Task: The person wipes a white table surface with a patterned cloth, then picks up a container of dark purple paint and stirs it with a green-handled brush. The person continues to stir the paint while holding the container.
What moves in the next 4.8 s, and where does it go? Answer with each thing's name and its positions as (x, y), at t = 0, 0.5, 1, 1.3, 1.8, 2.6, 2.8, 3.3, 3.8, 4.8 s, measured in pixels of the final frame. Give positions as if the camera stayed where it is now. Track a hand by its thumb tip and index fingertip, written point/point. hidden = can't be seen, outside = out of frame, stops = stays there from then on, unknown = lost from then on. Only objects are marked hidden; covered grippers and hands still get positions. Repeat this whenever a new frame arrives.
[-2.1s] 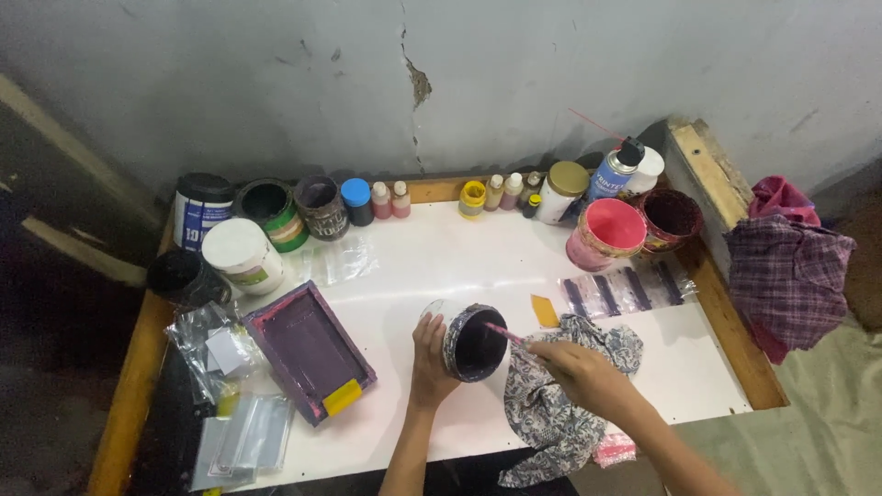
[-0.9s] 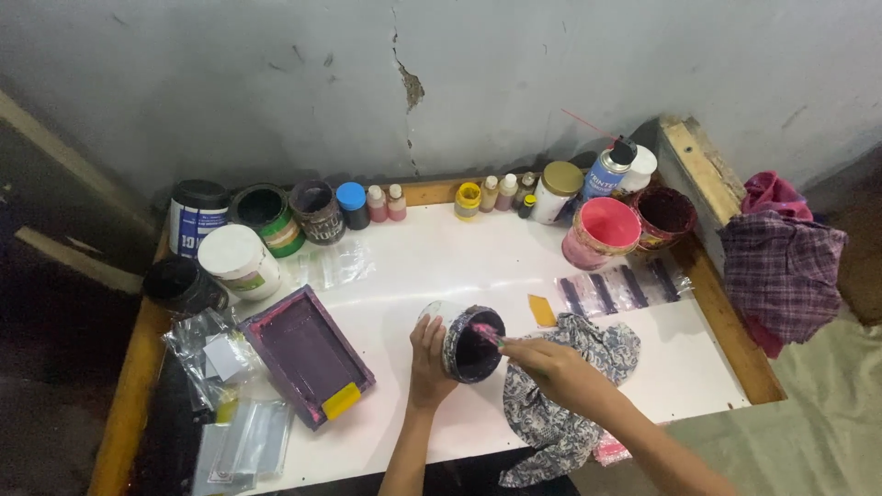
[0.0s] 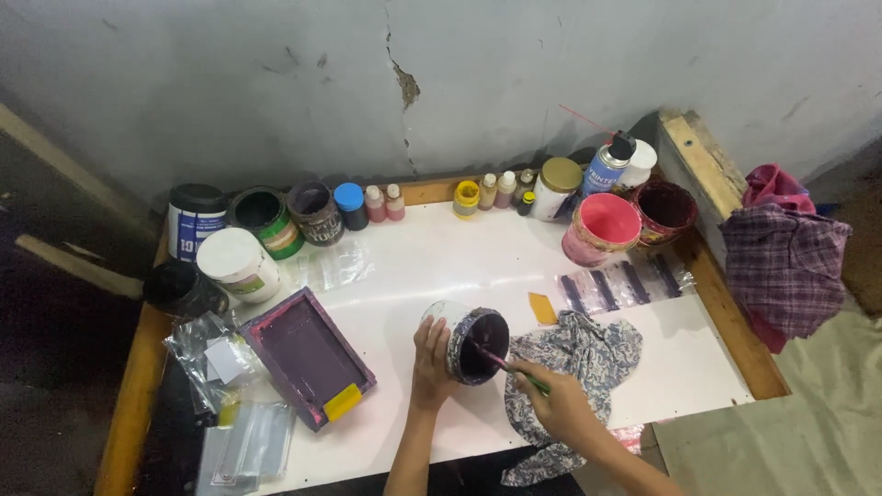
green-handled paint spatula: (507, 366) (498, 365) (491, 393) (514, 367) (506, 369) (514, 349) (507, 355) (504, 365) (501, 371) (506, 362)
left hand: (476, 356)/(448, 332) (476, 357)/(438, 316) (476, 359)/(435, 328) (464, 350)/(431, 325) (472, 355)/(442, 331) (473, 358)/(448, 333) (477, 360)/(442, 330) stops
right hand: (517, 386)/(507, 366) (510, 379)/(501, 362) (509, 420)/(495, 404) (538, 392)/(519, 370) (518, 383)/(508, 370) (530, 375)/(517, 352) (521, 378)/(511, 360) (517, 387)/(507, 368) (518, 377)/(510, 368) (515, 382)/(505, 362)

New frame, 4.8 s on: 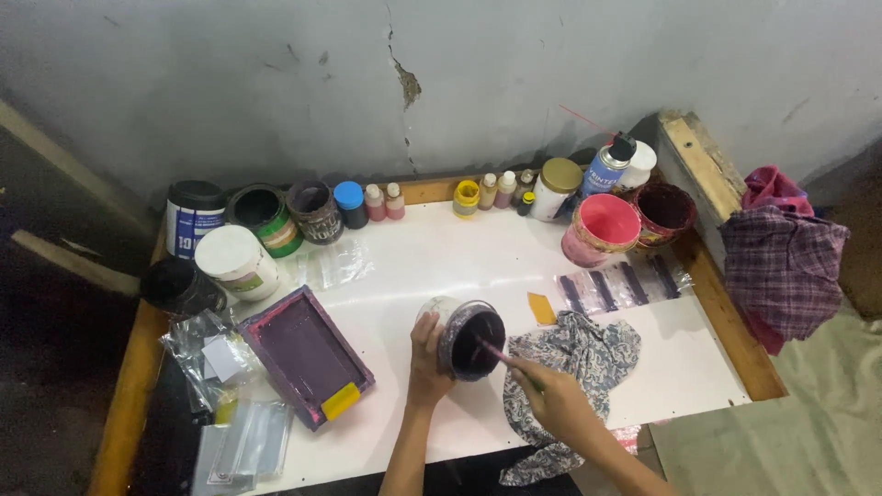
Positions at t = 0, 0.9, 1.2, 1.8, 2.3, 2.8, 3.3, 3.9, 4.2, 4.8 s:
green-handled paint spatula: (506, 360) (508, 354) (499, 363) (498, 335) (462, 362) (475, 351) (487, 351) (493, 367) (495, 353) (501, 358)
left hand: (473, 356)/(440, 327) (469, 352)/(445, 328) (474, 360)/(434, 324) (471, 360)/(423, 323) (471, 363)/(425, 324) (472, 364)/(424, 323) (475, 366)/(429, 326) (472, 369)/(435, 328) (479, 364)/(437, 331) (480, 365)/(432, 320)
right hand: (515, 379)/(505, 360) (519, 377)/(511, 357) (513, 369)/(503, 360) (498, 336)/(491, 335) (485, 387)/(456, 368) (512, 377)/(470, 360) (531, 381)/(484, 356) (502, 391)/(491, 375) (526, 381)/(495, 362) (518, 356)/(508, 352)

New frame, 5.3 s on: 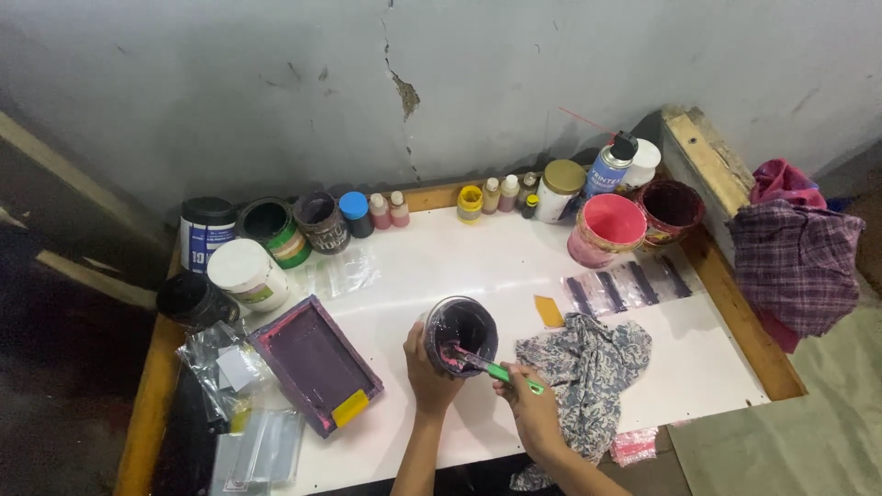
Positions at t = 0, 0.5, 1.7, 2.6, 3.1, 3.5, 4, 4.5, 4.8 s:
white container of dark purple paint: (460, 336) (454, 335) (444, 327) (445, 328) (444, 327) (444, 328) (445, 327) (452, 332) (469, 342)
green-handled paint spatula: (488, 368) (494, 354) (501, 347) (491, 352) (490, 350) (489, 350) (489, 351) (498, 355) (503, 354)
right hand: (513, 369)/(501, 364) (528, 365)/(517, 357) (538, 378)/(531, 362) (525, 383)/(519, 366) (524, 383)/(517, 366) (523, 384)/(516, 367) (523, 386)/(517, 367) (530, 381)/(525, 365) (524, 383)/(512, 363)

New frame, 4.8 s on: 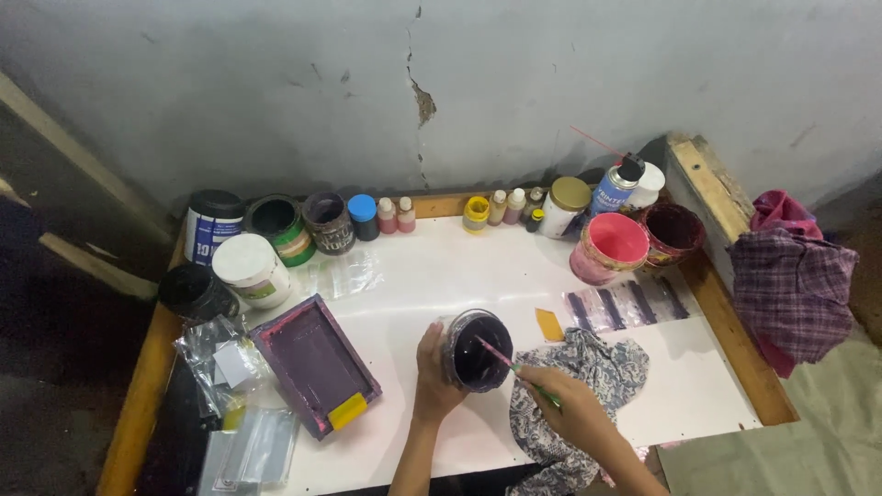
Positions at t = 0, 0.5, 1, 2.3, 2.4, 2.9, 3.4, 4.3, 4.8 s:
white container of dark purple paint: (474, 350) (477, 351) (477, 352) (470, 344) (469, 343) (464, 342) (450, 338) stops
green-handled paint spatula: (509, 364) (497, 373) (502, 374) (496, 379) (496, 377) (495, 360) (500, 358) (511, 344) (515, 344)
left hand: (486, 371)/(443, 334) (482, 372)/(445, 334) (481, 368)/(448, 336) (472, 355)/(443, 333) (469, 353)/(440, 334) (472, 352)/(432, 330) (473, 359)/(419, 330) stops
right hand: (528, 394)/(517, 373) (517, 394)/(503, 383) (515, 387)/(503, 382) (521, 384)/(508, 381) (520, 382)/(509, 378) (532, 373)/(519, 367) (541, 379)/(529, 368) (550, 378)/(542, 363) (555, 379)/(546, 365)

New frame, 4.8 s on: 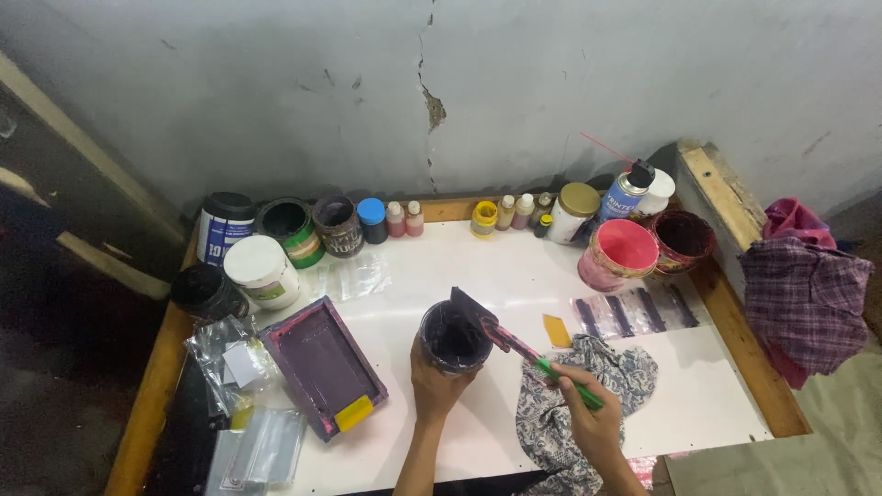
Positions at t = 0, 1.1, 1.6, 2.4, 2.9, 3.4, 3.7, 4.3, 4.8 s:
white container of dark purple paint: (453, 339) (483, 363) (474, 361) (472, 360) (474, 349) (473, 349) (479, 357) (476, 353) (468, 350)
green-handled paint spatula: (522, 349) (502, 329) (493, 341) (473, 369) (523, 336) (519, 358) (525, 355) (524, 367) (492, 379)
left hand: (480, 362)/(423, 330) (493, 394)/(452, 346) (488, 393)/(445, 346) (487, 392)/(448, 345) (486, 367)/(441, 339) (476, 360)/(444, 339) (490, 374)/(455, 345) (485, 368)/(449, 340) (481, 368)/(431, 336)
right hand: (562, 384)/(554, 370) (501, 316)/(497, 319) (491, 343)/(486, 340) (479, 383)/(467, 377) (538, 353)/(526, 336) (538, 380)/(526, 361) (535, 377)/(525, 356) (533, 386)/(525, 367) (503, 401)/(495, 382)

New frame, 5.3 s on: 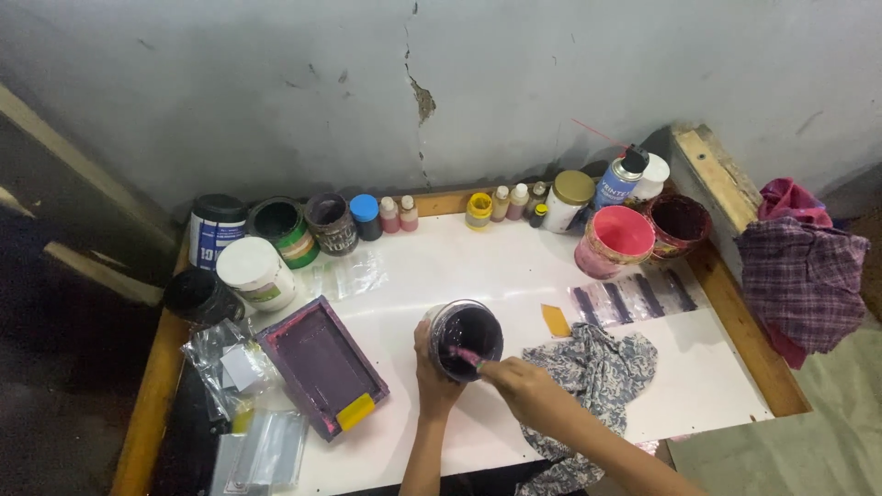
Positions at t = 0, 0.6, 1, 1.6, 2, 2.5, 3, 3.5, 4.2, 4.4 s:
green-handled paint spatula: (477, 361) (484, 367) (496, 366) (496, 353) (501, 347) (500, 369) (497, 370) (507, 351) (515, 344) (513, 343)
left hand: (478, 361)/(423, 326) (482, 363)/(431, 325) (484, 365)/(437, 329) (482, 363)/(431, 328) (479, 360)/(442, 335) (485, 366)/(440, 331) (485, 358)/(433, 329) (477, 359)/(419, 325) stops
right hand: (498, 381)/(480, 372) (529, 394)/(490, 387) (527, 389)/(495, 379) (517, 376)/(493, 365) (524, 370)/(498, 360) (511, 376)/(498, 372) (519, 372)/(512, 367) (546, 364)/(533, 356) (556, 372)/(548, 357) (553, 373)/(545, 356)

